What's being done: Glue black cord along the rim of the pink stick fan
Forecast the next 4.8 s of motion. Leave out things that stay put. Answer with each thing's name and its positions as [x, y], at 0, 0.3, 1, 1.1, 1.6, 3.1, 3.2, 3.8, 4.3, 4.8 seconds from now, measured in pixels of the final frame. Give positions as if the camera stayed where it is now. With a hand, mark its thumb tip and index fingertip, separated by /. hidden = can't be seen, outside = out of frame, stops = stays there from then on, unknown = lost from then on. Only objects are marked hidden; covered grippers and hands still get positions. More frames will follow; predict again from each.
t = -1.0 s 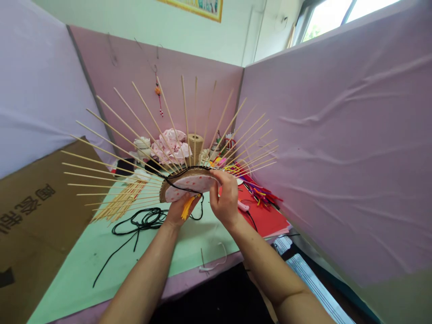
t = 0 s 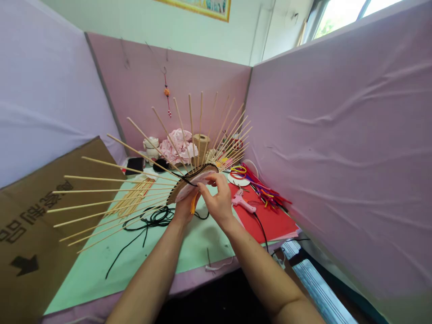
pink fan with wooden sticks and yellow tassel: [192, 182] [188, 183] [187, 177] [185, 175] [183, 174] [188, 176] stops
black cord: [194, 184] [189, 179] [203, 191] stops
pink hot glue gun: [241, 201] [241, 201] [241, 201] [239, 198] [242, 193] [225, 171] [220, 171] [216, 173] stops
left hand: [200, 187]/[199, 179] [199, 186]/[197, 179] [190, 185]/[185, 180] [189, 184]/[184, 179] [186, 183]/[181, 179] [189, 186]/[187, 183] [190, 186]/[188, 183] stops
right hand: [202, 183]/[206, 179] [195, 178]/[192, 176] [247, 198]/[245, 193] [244, 201]/[246, 196] [243, 199]/[246, 195] [234, 176]/[224, 183] [232, 174]/[222, 182] [234, 174]/[225, 185] [235, 174]/[226, 186] [234, 174]/[227, 187]

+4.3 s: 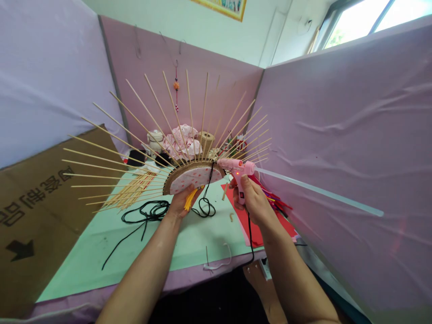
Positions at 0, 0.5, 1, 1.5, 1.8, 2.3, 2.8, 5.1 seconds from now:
pink hot glue gun: [238, 169] [238, 170] [237, 169] [236, 169] [235, 169] [234, 170] [234, 171] [229, 200]

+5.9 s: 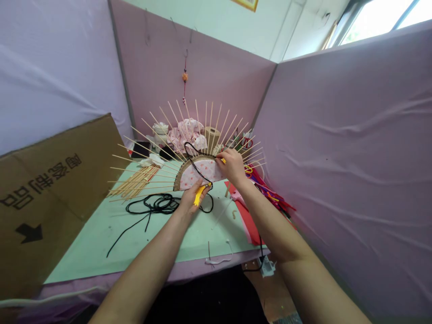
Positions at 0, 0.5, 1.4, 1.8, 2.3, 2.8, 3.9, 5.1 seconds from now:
right hand: [217, 157]/[216, 159] [220, 156]/[218, 158] [228, 158]/[226, 151] [224, 163]/[220, 155] [226, 161]/[221, 155] [229, 160]/[225, 154] [227, 160]/[224, 154] [226, 163]/[223, 157]

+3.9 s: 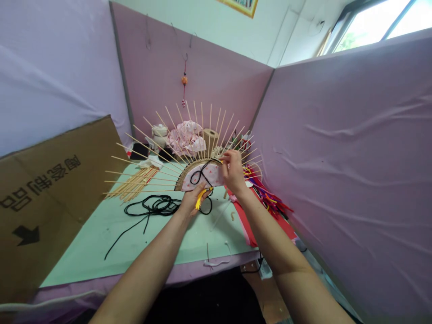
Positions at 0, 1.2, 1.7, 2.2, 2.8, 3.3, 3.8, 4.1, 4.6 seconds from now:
right hand: [226, 162]/[223, 156] [225, 165]/[222, 159] [225, 165]/[223, 157] [227, 164]/[223, 155] [230, 163]/[228, 155] [228, 166]/[225, 158] [231, 172]/[232, 164] [229, 170]/[229, 162] [230, 168]/[230, 160]

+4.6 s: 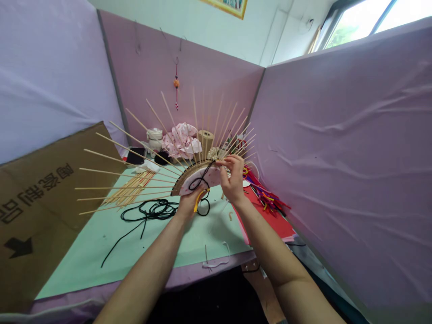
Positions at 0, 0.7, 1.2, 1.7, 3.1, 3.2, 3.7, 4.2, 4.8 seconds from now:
pink fan with wooden sticks and yellow tassel: [197, 175] [197, 175] [196, 174] [196, 174] [193, 171] [192, 171] [190, 171] stops
black cord: [203, 179] [202, 179] [199, 178] [200, 178] [203, 185] [202, 186] [204, 189] [201, 188] [200, 188]
pink hot glue gun: [228, 199] [228, 199] [228, 199] [228, 199] [228, 199] [228, 199] [228, 199] [235, 196] [249, 183]
left hand: [205, 185]/[201, 176] [205, 185]/[201, 177] [202, 182]/[199, 177] [202, 183]/[199, 177] [197, 181]/[195, 179] [197, 181]/[195, 178] [196, 182]/[191, 178] stops
right hand: [224, 169]/[224, 161] [220, 168]/[220, 160] [219, 169]/[217, 160] [223, 166]/[222, 158] [207, 191]/[210, 182] [196, 193]/[200, 178] [232, 186]/[229, 187] [235, 203]/[240, 196] [250, 184]/[243, 187]

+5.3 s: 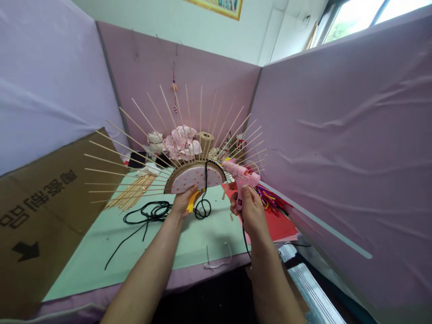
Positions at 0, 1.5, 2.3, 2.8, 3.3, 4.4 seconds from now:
pink hot glue gun: [242, 176] [231, 181] stops
right hand: [244, 185]/[232, 189] [242, 186]/[229, 193] [242, 186]/[230, 195] [242, 186]/[228, 191] [243, 185]/[230, 194] [242, 187]/[231, 198]

